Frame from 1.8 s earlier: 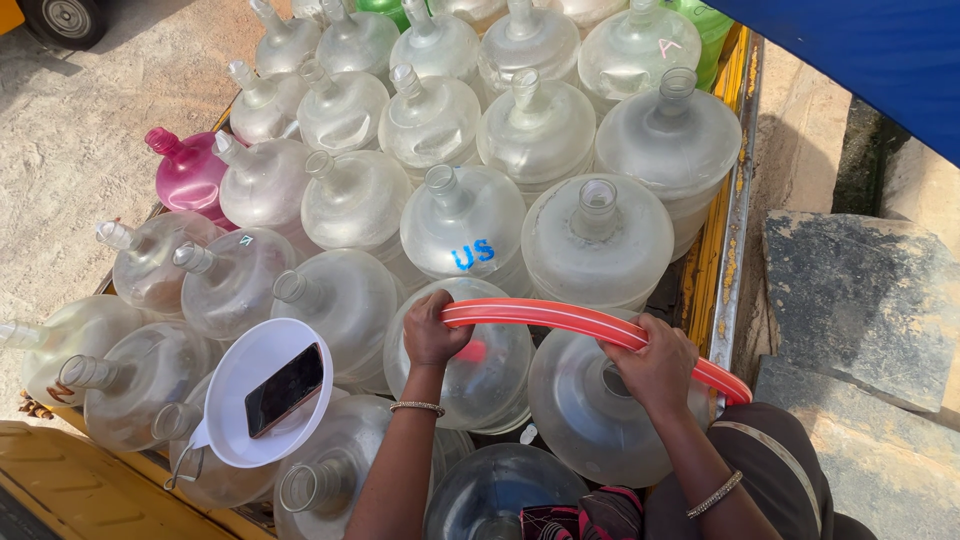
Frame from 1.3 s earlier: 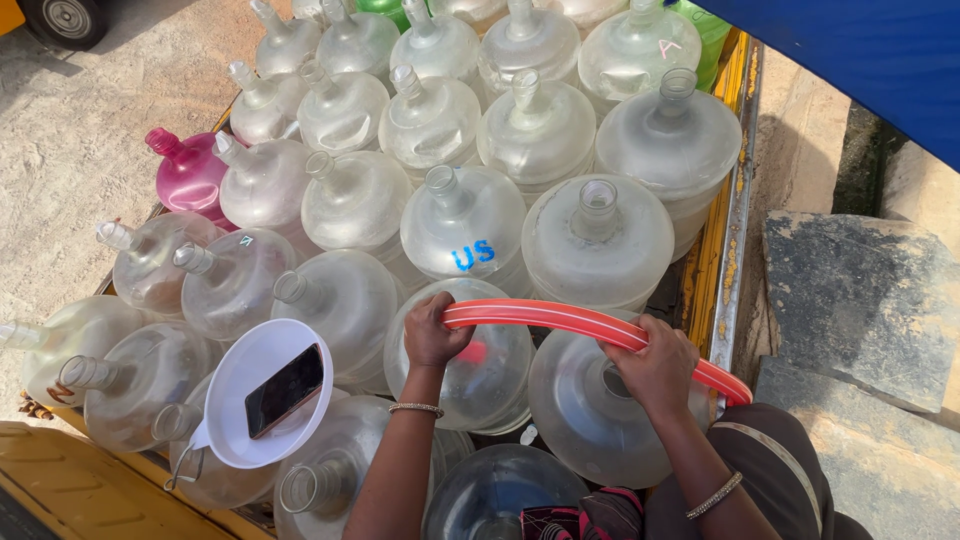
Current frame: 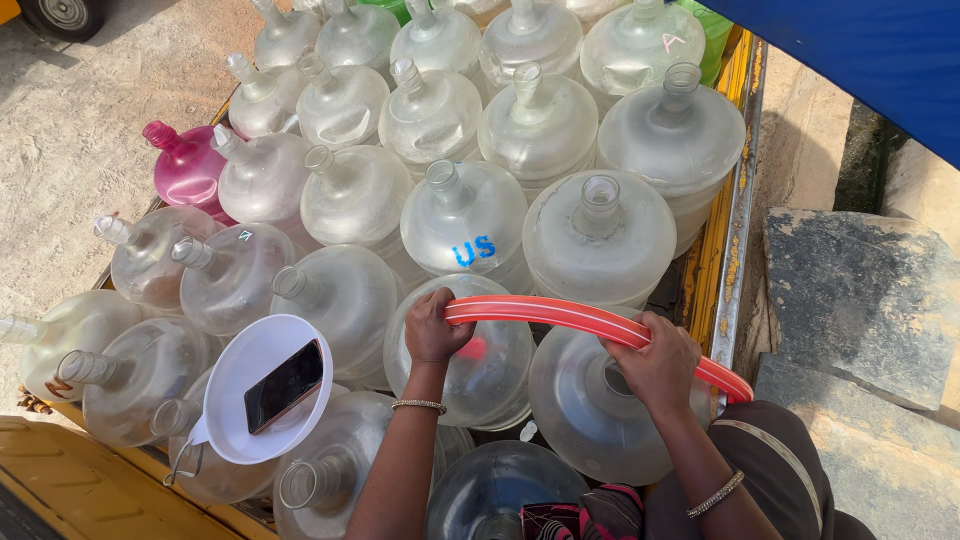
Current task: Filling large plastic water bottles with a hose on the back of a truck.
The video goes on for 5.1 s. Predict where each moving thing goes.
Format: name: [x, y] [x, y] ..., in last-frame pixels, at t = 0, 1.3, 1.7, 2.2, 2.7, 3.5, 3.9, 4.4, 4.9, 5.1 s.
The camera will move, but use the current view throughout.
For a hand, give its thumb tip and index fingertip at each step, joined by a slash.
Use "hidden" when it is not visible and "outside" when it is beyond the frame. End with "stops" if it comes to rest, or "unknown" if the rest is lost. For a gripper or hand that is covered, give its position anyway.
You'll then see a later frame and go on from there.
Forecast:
right hand: [598, 339]/[630, 336] [598, 339]/[630, 333] [597, 338]/[629, 335] [596, 338]/[629, 335] [597, 339]/[628, 335] [641, 361]/[668, 331] [699, 379]/[725, 360] [693, 378]/[699, 349] [676, 367]/[694, 358] [675, 364]/[690, 360]

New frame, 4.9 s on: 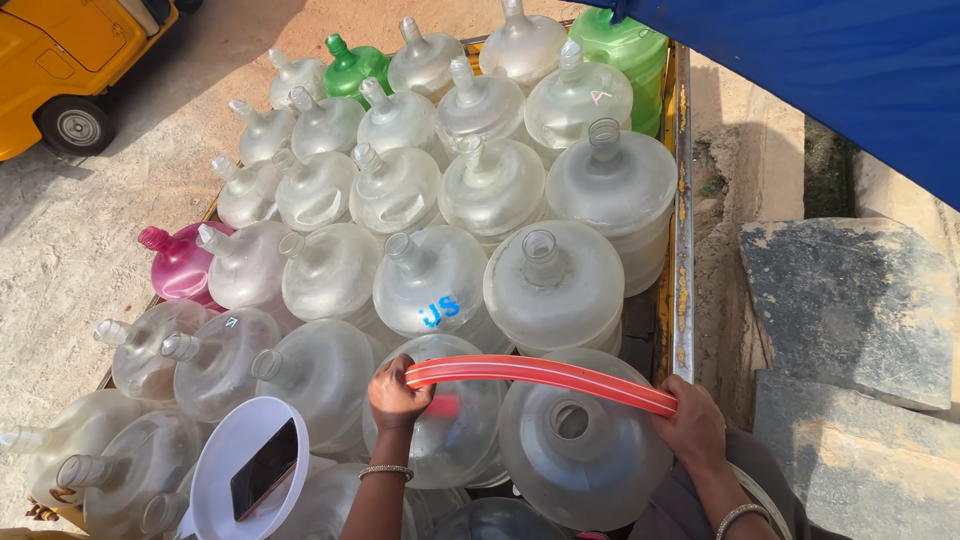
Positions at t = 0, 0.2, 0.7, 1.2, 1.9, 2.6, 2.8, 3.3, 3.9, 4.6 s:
red hose with white stripes: [533, 370] [531, 370] [540, 368] [527, 353] [524, 361] [523, 365] [518, 363] [512, 361] stops
left hand: [430, 370]/[412, 372] [430, 369]/[411, 371] [427, 374]/[411, 376] [421, 371]/[405, 376] [419, 373]/[406, 374] [423, 360]/[408, 367] [421, 359]/[407, 368] [420, 354]/[403, 366] [417, 353]/[402, 364] [426, 356]/[401, 364]
right hand: [649, 405]/[665, 394] [646, 402]/[660, 396] [592, 389]/[600, 365] [542, 363]/[560, 355] [543, 374]/[558, 361] stops

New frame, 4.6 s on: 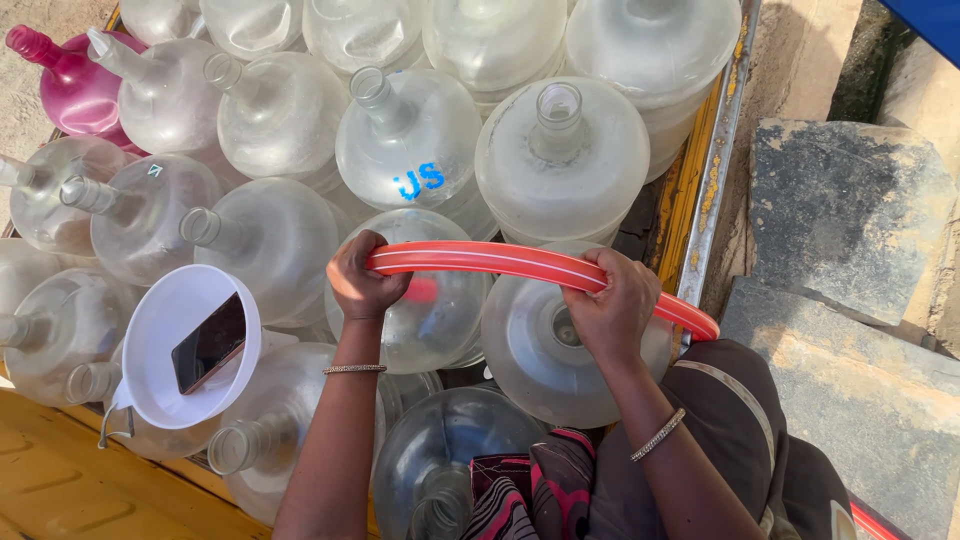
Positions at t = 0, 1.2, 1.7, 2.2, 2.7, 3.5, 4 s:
left hand: [412, 248]/[382, 255] [405, 260]/[363, 254] [413, 264]/[387, 257] stops
right hand: [562, 274]/[582, 265] [589, 278]/[606, 277] [579, 281]/[600, 275] [576, 284]/[597, 274] [574, 286]/[598, 277] [575, 288]/[594, 270] [584, 294]/[592, 260]

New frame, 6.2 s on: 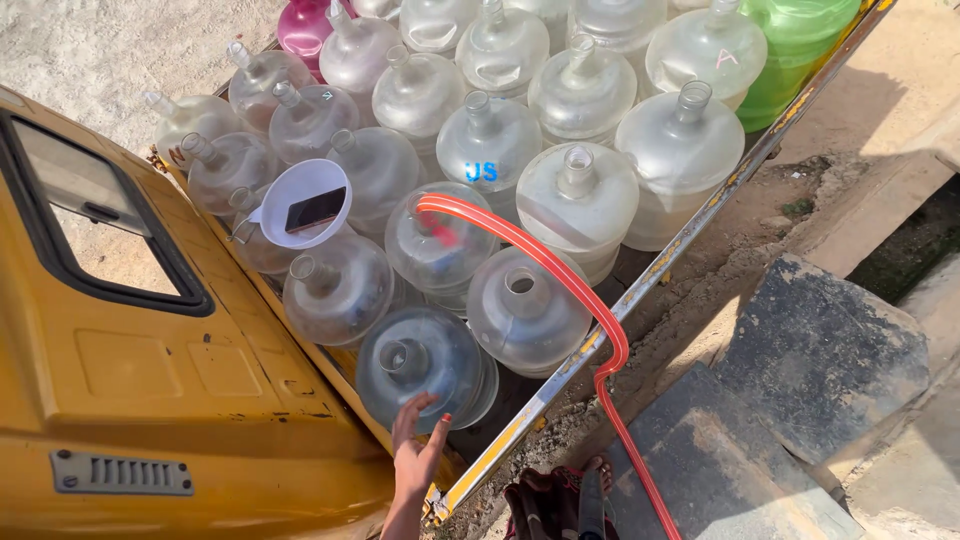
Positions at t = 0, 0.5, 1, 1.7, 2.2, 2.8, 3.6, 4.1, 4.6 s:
red hose with white stripes: [552, 264] [552, 264] [552, 264] [552, 264] [552, 264] [542, 277] [568, 352] [531, 345] [550, 329]
blue umbrella with black handle: hidden hidden [597, 485] [408, 203] outside [462, 191] [637, 377] [641, 379] [545, 396]
left hand: [446, 419]/[434, 400] outside/[484, 532] [440, 443]/[423, 419] [403, 408]/[371, 393] unknown

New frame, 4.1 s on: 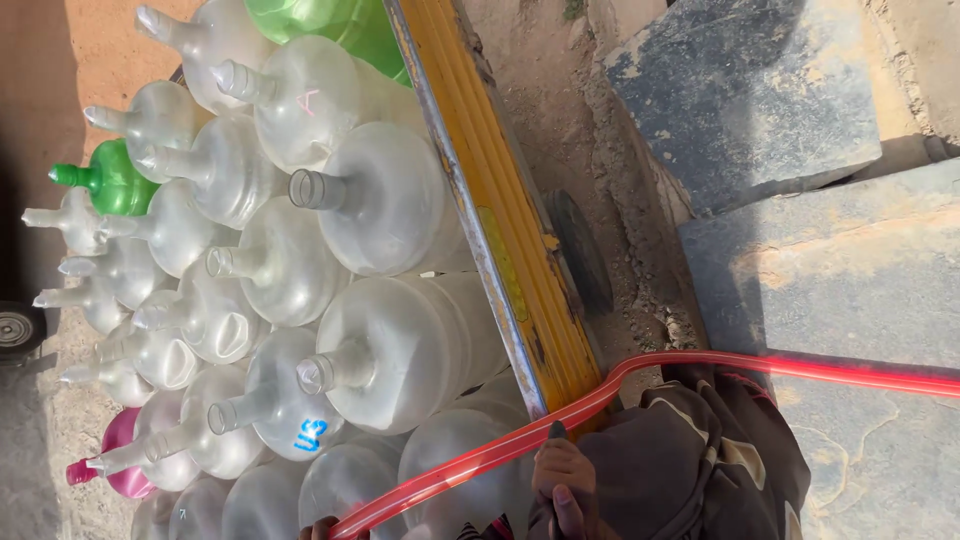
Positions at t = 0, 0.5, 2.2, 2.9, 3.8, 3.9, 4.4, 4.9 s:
red hose with white stripes: [480, 459] [460, 458] [416, 508] [378, 516] [373, 511] [372, 511] [360, 508] [360, 503]
blue umbrella with black handle: [558, 438] [549, 494] outside outside outside stops
left hand: [378, 491]/[349, 478] [382, 480]/[369, 482] [378, 492]/[368, 498] [352, 495]/[349, 505] [338, 505]/[340, 518] [335, 503]/[338, 515] [299, 500]/[314, 493] [297, 498]/[303, 490]
right hand: [562, 489]/[557, 502] outside outside outside [394, 514]/[409, 479] [392, 514]/[408, 480] [381, 517]/[401, 491] [382, 515]/[401, 485]

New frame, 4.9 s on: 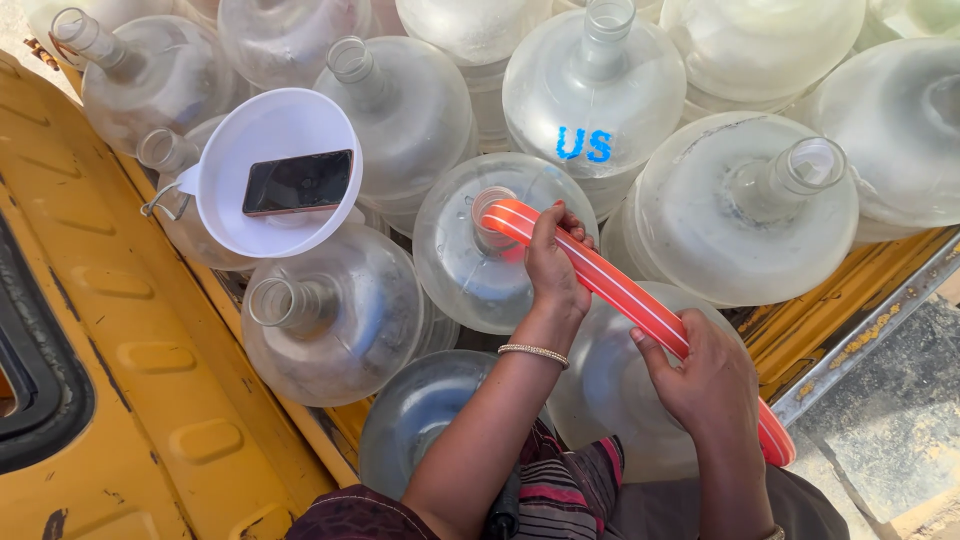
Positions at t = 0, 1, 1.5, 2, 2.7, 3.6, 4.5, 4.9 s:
red hose with white stripes: [630, 299] [614, 282] [615, 283] [614, 281] [611, 280] [646, 300] [660, 306] [661, 307]
black smartphone: [297, 183] [304, 186] [301, 177] [298, 164] [297, 152] stops
small white bottle cap: hidden hidden hidden hidden [414, 221] [456, 475] [456, 471] [456, 481]
left hand: [558, 206]/[564, 207] [287, 229]/[287, 219] [290, 233]/[288, 211] [311, 222]/[292, 204] [394, 229]/[389, 211] [489, 475]/[456, 437] [498, 478]/[452, 433] [493, 489]/[451, 436]
right hand: [634, 334]/[676, 337] [637, 332]/[675, 335] [638, 331]/[674, 337] [635, 328]/[673, 333] [627, 323]/[668, 324] [640, 323]/[677, 329] [655, 327]/[694, 340] [657, 329]/[695, 342]

